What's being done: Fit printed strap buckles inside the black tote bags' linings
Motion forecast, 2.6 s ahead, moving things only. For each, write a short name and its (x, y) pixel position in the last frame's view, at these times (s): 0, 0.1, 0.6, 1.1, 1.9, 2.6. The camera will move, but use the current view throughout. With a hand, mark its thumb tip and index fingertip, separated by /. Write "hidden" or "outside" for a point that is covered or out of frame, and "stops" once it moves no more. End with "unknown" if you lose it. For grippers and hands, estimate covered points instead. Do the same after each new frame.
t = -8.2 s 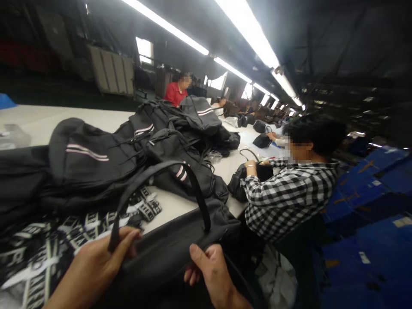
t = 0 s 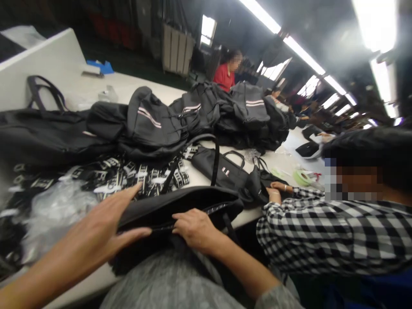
black tote bag with patterned lining: (177, 215) (179, 215) (177, 221) (173, 234) (167, 237) (177, 231)
right hand: (173, 237)/(177, 234) (171, 241)/(178, 241) (181, 248)/(187, 259) (163, 225)/(168, 217) (166, 220)/(171, 220) (212, 203)/(208, 203)

